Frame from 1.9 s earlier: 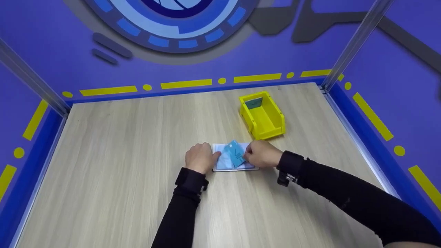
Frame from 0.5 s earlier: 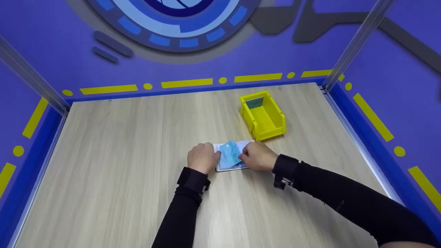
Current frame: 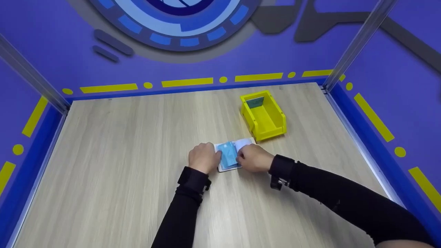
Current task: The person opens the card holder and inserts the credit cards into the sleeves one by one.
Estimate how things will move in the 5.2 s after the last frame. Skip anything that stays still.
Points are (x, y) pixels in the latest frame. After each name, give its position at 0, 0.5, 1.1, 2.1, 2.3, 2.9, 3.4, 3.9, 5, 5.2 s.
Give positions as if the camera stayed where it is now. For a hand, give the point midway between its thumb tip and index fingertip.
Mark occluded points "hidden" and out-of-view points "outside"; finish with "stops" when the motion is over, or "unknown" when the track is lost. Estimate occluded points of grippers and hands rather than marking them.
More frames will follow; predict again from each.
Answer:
right hand: (241, 164) (238, 166) (248, 142) (247, 144) (247, 144) (240, 147) (231, 148) (229, 150) (275, 106) (273, 102)

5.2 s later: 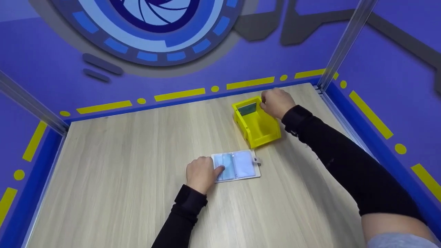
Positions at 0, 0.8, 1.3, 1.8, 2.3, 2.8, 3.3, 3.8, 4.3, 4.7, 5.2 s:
teal credit card: (247, 109) (247, 109) (248, 107) (247, 107) (249, 102) (241, 139) (235, 161) (231, 163) (226, 165) stops
right hand: (264, 108) (258, 105) (259, 101) (260, 103) (264, 109) (255, 148) (248, 167) (245, 170) (239, 177) (237, 180) (248, 160)

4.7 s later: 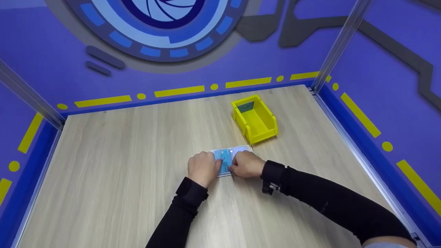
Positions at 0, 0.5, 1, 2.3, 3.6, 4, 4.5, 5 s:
left hand: (219, 165) (221, 165) (223, 168) (221, 167) (200, 156) (209, 158) (218, 161) (215, 165)
right hand: (235, 174) (246, 155) (254, 159) (259, 158) (217, 155) (228, 164) (236, 161) (234, 159)

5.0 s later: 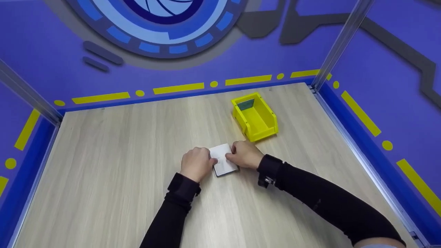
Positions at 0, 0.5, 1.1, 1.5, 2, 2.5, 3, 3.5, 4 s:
white card holder with clear sleeves: (223, 160) (226, 154) (225, 147) (224, 154) (225, 158) (224, 156) (227, 154) (227, 154) (223, 153)
left hand: (215, 163) (214, 161) (210, 154) (210, 154) (217, 162) (217, 158) (224, 163) stops
right hand: (233, 158) (231, 152) (231, 147) (221, 162) (240, 158) (240, 167) (244, 154) (245, 155) (231, 158)

